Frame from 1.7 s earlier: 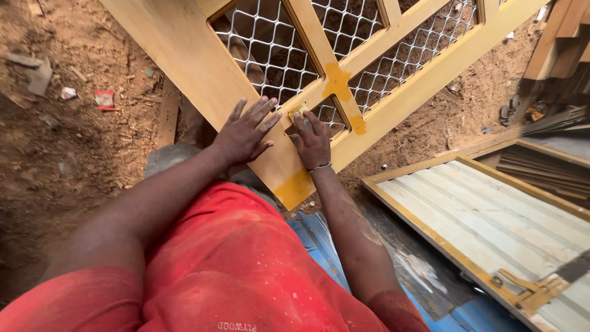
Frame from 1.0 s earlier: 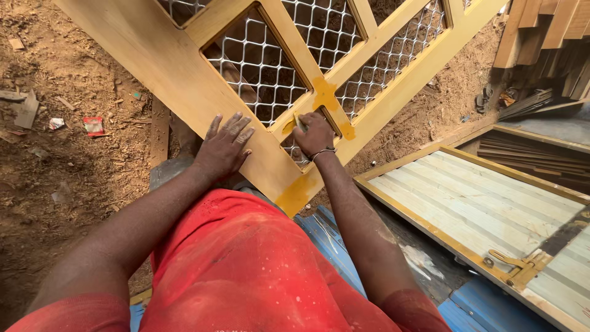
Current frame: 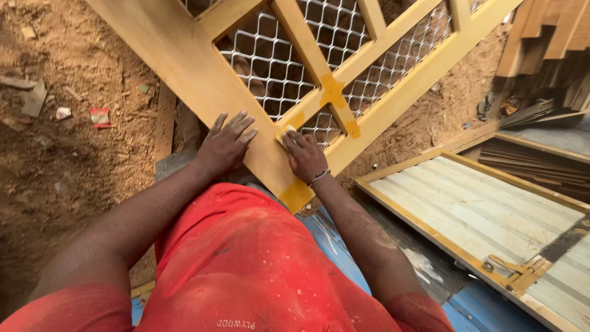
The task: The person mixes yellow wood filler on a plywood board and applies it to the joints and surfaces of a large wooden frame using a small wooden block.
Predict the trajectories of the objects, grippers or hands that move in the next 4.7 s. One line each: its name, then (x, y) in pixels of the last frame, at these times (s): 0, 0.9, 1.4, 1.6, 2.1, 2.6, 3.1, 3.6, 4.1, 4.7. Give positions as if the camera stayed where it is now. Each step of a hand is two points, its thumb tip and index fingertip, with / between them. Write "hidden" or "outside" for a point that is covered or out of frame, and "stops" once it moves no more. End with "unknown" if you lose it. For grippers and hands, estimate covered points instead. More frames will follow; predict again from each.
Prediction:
small flat wooden filler block: (285, 140) (289, 151) (275, 150) (287, 148) (295, 172) (299, 191) (289, 193) (276, 163) (249, 127) (246, 132)
left hand: (244, 146)/(253, 131) (243, 150)/(250, 137) (240, 150)/(248, 137) (239, 148)/(247, 135) (251, 153)/(270, 136) (228, 146)/(244, 111) (251, 161)/(265, 140) (160, 50)/outside (209, 90)/(237, 71) (195, 64)/(227, 48)
right hand: (292, 157)/(284, 136) (294, 163)/(290, 144) (273, 157)/(277, 145) (285, 152)/(288, 141) (288, 168)/(292, 158) (297, 191)/(301, 180) (296, 185)/(294, 171) (270, 167)/(286, 153) (238, 133)/(261, 122) (250, 119)/(256, 126)

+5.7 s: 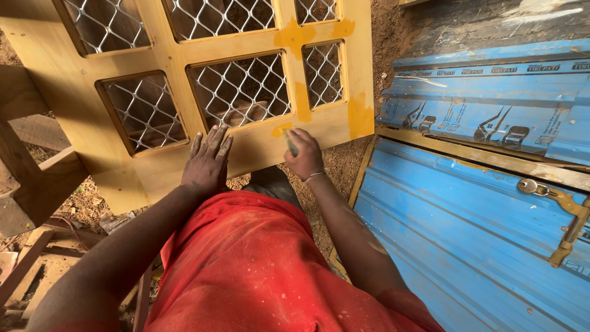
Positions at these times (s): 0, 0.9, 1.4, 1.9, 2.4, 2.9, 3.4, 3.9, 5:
small flat wooden filler block: (290, 143) (269, 157) (288, 158) (268, 162) (319, 160) (302, 167) (269, 155) (204, 149) (205, 145)
left hand: (224, 160)/(229, 135) (222, 164)/(228, 141) (224, 162)/(232, 140) (222, 169)/(228, 143) (287, 169)/(290, 139) (127, 230)/(89, 244) (242, 169)/(231, 138) (110, 259)/(68, 265) (180, 219)/(160, 210)
right hand: (289, 149)/(290, 130) (263, 154)/(267, 148) (285, 163)/(288, 148) (263, 154)/(266, 156) (318, 159)/(318, 153) (296, 159)/(289, 150) (263, 147)/(257, 136) (223, 156)/(202, 147) (199, 151)/(191, 135)

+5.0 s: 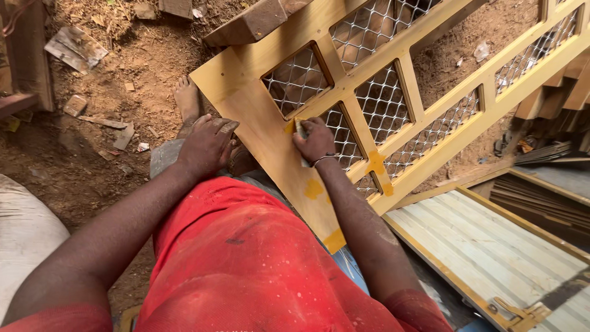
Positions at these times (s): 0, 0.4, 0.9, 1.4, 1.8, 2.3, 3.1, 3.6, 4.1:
small flat wooden filler block: (301, 136) (287, 142) (305, 134) (294, 142) (303, 128) (314, 122) (323, 111) (288, 147) (316, 112)
left hand: (230, 142)/(236, 121) (238, 148)/(242, 131) (240, 154)/(244, 141) (243, 151)/(248, 139) (259, 154)/(264, 144) (270, 148)/(276, 138) (270, 130)/(277, 120) (256, 121)/(264, 113) (260, 123)/(266, 113)
right hand: (296, 133)/(302, 121) (286, 150)/(288, 138) (305, 141)/(306, 129) (295, 151)/(295, 135) (308, 142)/(304, 125) (319, 131)/(316, 113) (322, 110)/(326, 102) (284, 140)/(289, 138) (316, 128)/(315, 109)

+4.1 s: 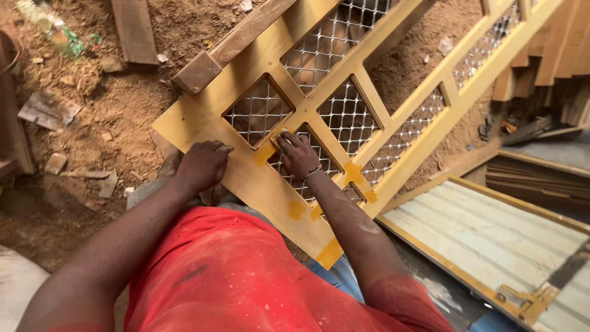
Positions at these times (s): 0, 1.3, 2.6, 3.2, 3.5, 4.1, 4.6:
small flat wooden filler block: (279, 140) (254, 191) (300, 120) (304, 111) (297, 116) (287, 148) (300, 174)
left hand: (226, 161)/(231, 151) (269, 132)/(275, 130) (241, 159)/(244, 150) (239, 151)/(244, 143) (260, 124)/(270, 113) (285, 115)/(293, 107) (283, 117)/(294, 114)
right hand: (282, 155)/(278, 138) (247, 183)/(251, 182) (302, 135)/(299, 118) (304, 119)/(306, 107) (297, 119)/(300, 111) (289, 152)/(287, 147) (299, 180)/(297, 173)

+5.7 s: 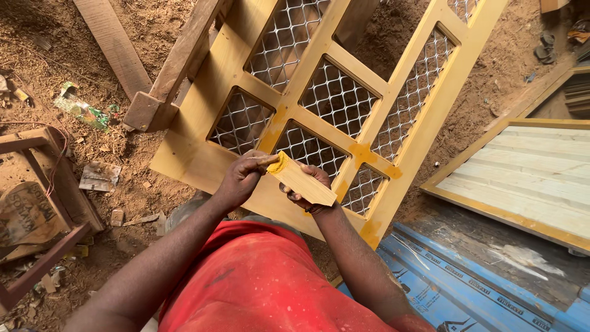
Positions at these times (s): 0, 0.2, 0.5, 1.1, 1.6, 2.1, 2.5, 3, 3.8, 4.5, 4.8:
small flat wooden filler block: (302, 181) (300, 180) (301, 142) (280, 110) (274, 116) (289, 116) (274, 109) (274, 109) (274, 123) (274, 125) (298, 129)
left hand: (259, 172)/(277, 161) (253, 174)/(268, 165) (242, 179)/(250, 175) (235, 155)/(238, 148) (221, 146)/(224, 140) (215, 147)/(219, 141) (213, 138)/(218, 133) (211, 140)/(216, 135) (210, 143)/(214, 137) (217, 148)/(220, 142) (223, 152)/(226, 146)
right hand: (306, 165)/(283, 160) (304, 164)/(283, 159) (301, 133)/(294, 124) (279, 122)/(280, 103) (269, 117)/(276, 105) (285, 105)/(293, 104) (266, 110)/(276, 102) (267, 116)/(276, 101) (266, 114)/(275, 109) (268, 115)/(276, 117) (293, 130)/(301, 120)

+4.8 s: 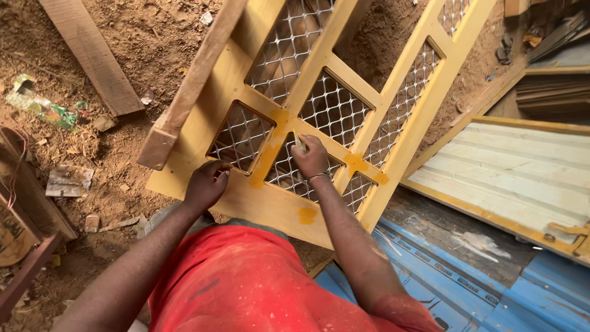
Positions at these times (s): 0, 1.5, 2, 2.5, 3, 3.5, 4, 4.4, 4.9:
small flat wooden filler block: (300, 145) (288, 141) (289, 145) (288, 126) (320, 186) (316, 197) (317, 202) (316, 201) (320, 205)
left hand: (228, 172)/(230, 165) (238, 165)/(239, 159) (242, 166)/(245, 157) (240, 166)/(245, 157) (265, 137)/(270, 131) (264, 135)/(272, 127) (263, 137)/(269, 132) (257, 144)/(257, 142) (260, 138)/(270, 128)
right hand: (295, 146)/(302, 135) (283, 138)/(297, 126) (285, 138)/(296, 133) (286, 111)/(284, 120) (324, 172)/(314, 175) (319, 186)/(310, 182) (320, 191)/(311, 186) stops

